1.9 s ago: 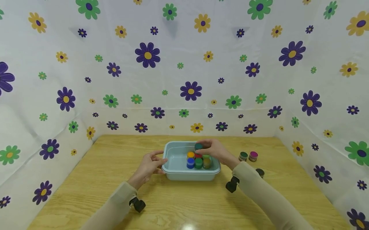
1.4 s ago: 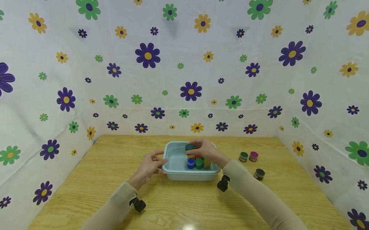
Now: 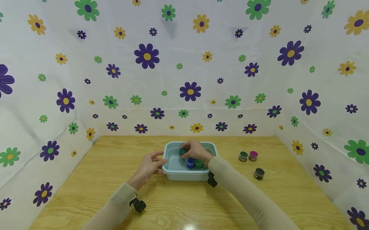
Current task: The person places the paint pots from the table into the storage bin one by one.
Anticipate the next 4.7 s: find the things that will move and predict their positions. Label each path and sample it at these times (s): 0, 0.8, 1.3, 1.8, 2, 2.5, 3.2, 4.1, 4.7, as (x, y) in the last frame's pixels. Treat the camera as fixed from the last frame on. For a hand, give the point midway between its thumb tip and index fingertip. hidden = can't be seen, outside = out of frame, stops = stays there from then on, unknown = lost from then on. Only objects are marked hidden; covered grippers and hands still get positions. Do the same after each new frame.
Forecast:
right hand: (182, 152) (183, 153) (184, 152) (187, 150) (188, 150) (200, 147) (215, 150) (241, 154) (253, 162)

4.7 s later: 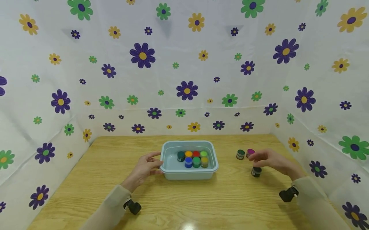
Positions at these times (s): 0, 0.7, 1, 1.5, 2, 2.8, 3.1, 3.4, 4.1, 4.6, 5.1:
black-lidded paint pot: (256, 171) (256, 171) (256, 171) (250, 170) (241, 170) (224, 162) (214, 159) (206, 159) (192, 159) (184, 160) (180, 160)
right hand: (250, 160) (252, 168) (252, 169) (247, 168) (238, 167) (221, 161) (212, 157) (204, 156) (190, 157) (181, 158) (178, 159)

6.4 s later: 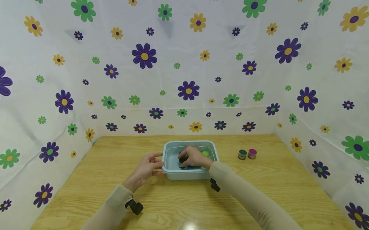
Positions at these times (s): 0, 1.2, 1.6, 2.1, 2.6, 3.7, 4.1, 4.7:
right hand: (181, 160) (184, 158) (189, 155) (201, 151) (212, 147) (237, 143) (240, 146) (240, 150)

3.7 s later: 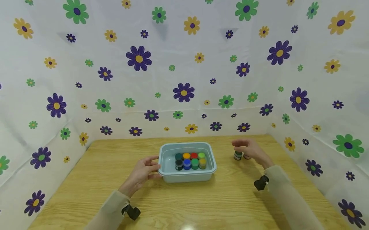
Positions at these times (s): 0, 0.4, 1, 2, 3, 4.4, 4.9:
dark green-lidded paint pot: (238, 155) (238, 155) (238, 155) (233, 157) (222, 149) (188, 153) (179, 153)
right hand: (233, 144) (236, 147) (235, 150) (230, 155) (219, 148) (186, 152) (177, 152)

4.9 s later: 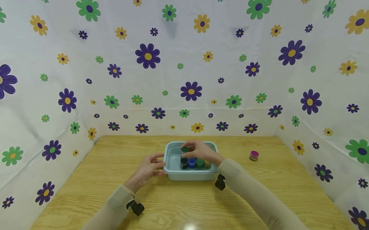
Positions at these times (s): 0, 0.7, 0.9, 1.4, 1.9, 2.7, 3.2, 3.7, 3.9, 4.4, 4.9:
dark green-lidded paint pot: (184, 151) (176, 150) (174, 149) (176, 152) (177, 154) stops
right hand: (183, 151) (174, 149) (172, 149) (175, 151) (175, 153) (176, 154) (178, 152) (181, 150) (183, 150) (191, 148) (206, 140)

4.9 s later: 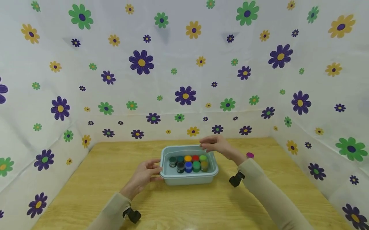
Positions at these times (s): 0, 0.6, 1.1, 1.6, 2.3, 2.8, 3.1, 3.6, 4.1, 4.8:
magenta-lidded paint pot: (250, 156) (250, 156) (250, 156) (250, 156) (249, 157) (249, 157) (249, 157) (239, 156) (229, 155) (217, 148)
right hand: (201, 143) (216, 147) (229, 147) (239, 148) (245, 155) (245, 155) (245, 155) (236, 155) (227, 154) (214, 147)

